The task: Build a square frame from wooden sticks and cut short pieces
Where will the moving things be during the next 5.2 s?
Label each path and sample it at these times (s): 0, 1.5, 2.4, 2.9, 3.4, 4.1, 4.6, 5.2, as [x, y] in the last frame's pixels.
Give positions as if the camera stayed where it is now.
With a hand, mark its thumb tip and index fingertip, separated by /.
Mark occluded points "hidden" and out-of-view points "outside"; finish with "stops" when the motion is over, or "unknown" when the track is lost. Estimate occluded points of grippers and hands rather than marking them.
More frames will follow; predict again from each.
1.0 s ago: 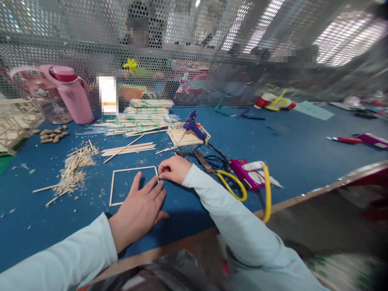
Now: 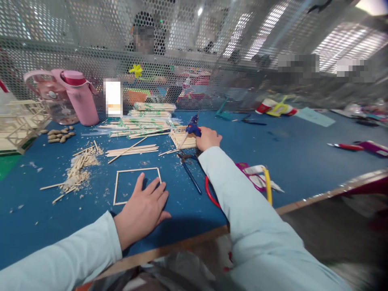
blue hot glue gun: [194, 128] [180, 158] [180, 159] [180, 159] [192, 156] [194, 186] [193, 193] [193, 193]
right hand: [226, 139]/[225, 131] [209, 162]/[214, 169] [209, 163]/[214, 169] [210, 162]/[214, 169] [222, 163]/[221, 168] [228, 193]/[223, 198] [226, 199]/[222, 202] [226, 199]/[225, 206]

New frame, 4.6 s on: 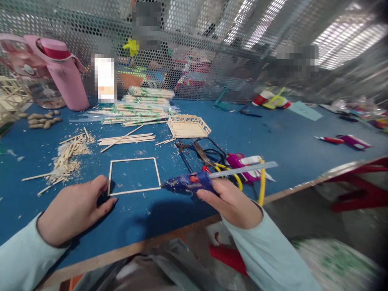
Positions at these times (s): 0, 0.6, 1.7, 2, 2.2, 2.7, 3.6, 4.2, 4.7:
blue hot glue gun: [190, 183] [191, 183] [180, 176] [135, 183] [132, 183] [130, 184] [131, 154] [133, 155] [141, 155]
left hand: [142, 198]/[131, 199] [143, 198]/[127, 201] [129, 194]/[118, 195] [121, 173]/[119, 170] [124, 176]/[124, 170] [126, 178]/[128, 171] [134, 180]/[143, 179] stops
right hand: [224, 189]/[219, 192] [224, 189]/[222, 195] [212, 182]/[204, 186] [174, 183]/[171, 184] [168, 182]/[170, 182] [166, 181]/[172, 182] [163, 155]/[165, 156] [164, 157]/[164, 154] [173, 155]/[173, 156]

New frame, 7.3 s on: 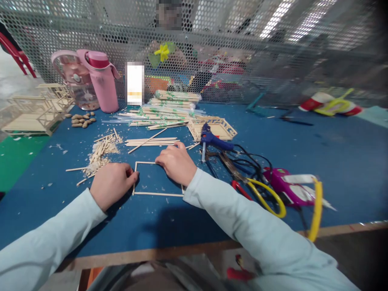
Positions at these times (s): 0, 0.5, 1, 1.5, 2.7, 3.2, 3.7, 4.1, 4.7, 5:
blue hot glue gun: [211, 139] [211, 139] [211, 139] [211, 139] [226, 122] [167, 178] [161, 183] [161, 181] [208, 172] [211, 187]
right hand: [188, 163]/[185, 168] [187, 162]/[185, 168] [173, 194]/[176, 197] [174, 193]/[175, 198] [248, 130]/[249, 126] [199, 181]/[197, 185] [191, 186]/[186, 183] [192, 185]/[190, 187] [244, 182]/[245, 193] [251, 198]/[246, 201]

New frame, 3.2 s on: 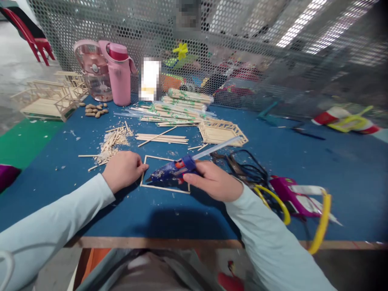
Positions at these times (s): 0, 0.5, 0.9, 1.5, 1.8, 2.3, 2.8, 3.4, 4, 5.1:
blue hot glue gun: [176, 171] [170, 175] [169, 174] [218, 169] [219, 185] [218, 185] [219, 156] [209, 155] [231, 128] [221, 136]
left hand: [175, 166]/[166, 171] [176, 166]/[167, 172] [176, 165]/[167, 171] [175, 166]/[164, 174] [174, 166]/[162, 174] [174, 166]/[162, 175] [173, 166]/[163, 175] [173, 166]/[162, 175] [173, 166]/[163, 174] [200, 164]/[194, 164]
right hand: [209, 176]/[205, 181] [200, 181]/[194, 178] [201, 180]/[198, 183] [254, 182]/[253, 193] [259, 198]/[252, 201] [255, 202]/[245, 196] [256, 171]/[248, 169] [242, 168]/[237, 163] [261, 143]/[261, 140] [221, 179]/[214, 177]

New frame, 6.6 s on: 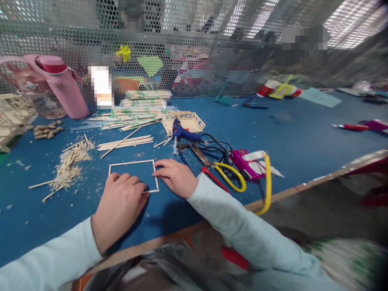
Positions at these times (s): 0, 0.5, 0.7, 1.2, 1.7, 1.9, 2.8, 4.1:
left hand: [175, 192]/[172, 194] [173, 191]/[172, 197] [173, 189]/[171, 198] [175, 191]/[174, 196] [135, 182]/[135, 182] [139, 185]/[139, 184] [141, 183]/[143, 184] unknown
right hand: [186, 176]/[179, 178] [187, 176]/[180, 180] [186, 177]/[180, 180] [187, 177]/[180, 180] [184, 173]/[176, 175] [157, 195]/[158, 191] [158, 194]/[164, 199] [182, 148]/[176, 143]

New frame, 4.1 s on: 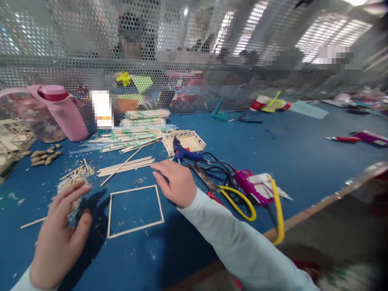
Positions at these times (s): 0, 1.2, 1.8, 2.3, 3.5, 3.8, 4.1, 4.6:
right hand: [184, 175]/[177, 170] [174, 182]/[170, 181] [160, 192]/[155, 191] [159, 192]/[155, 194] [185, 195]/[186, 199] [184, 197]/[186, 200] [184, 198]/[187, 201] [183, 199]/[183, 198]

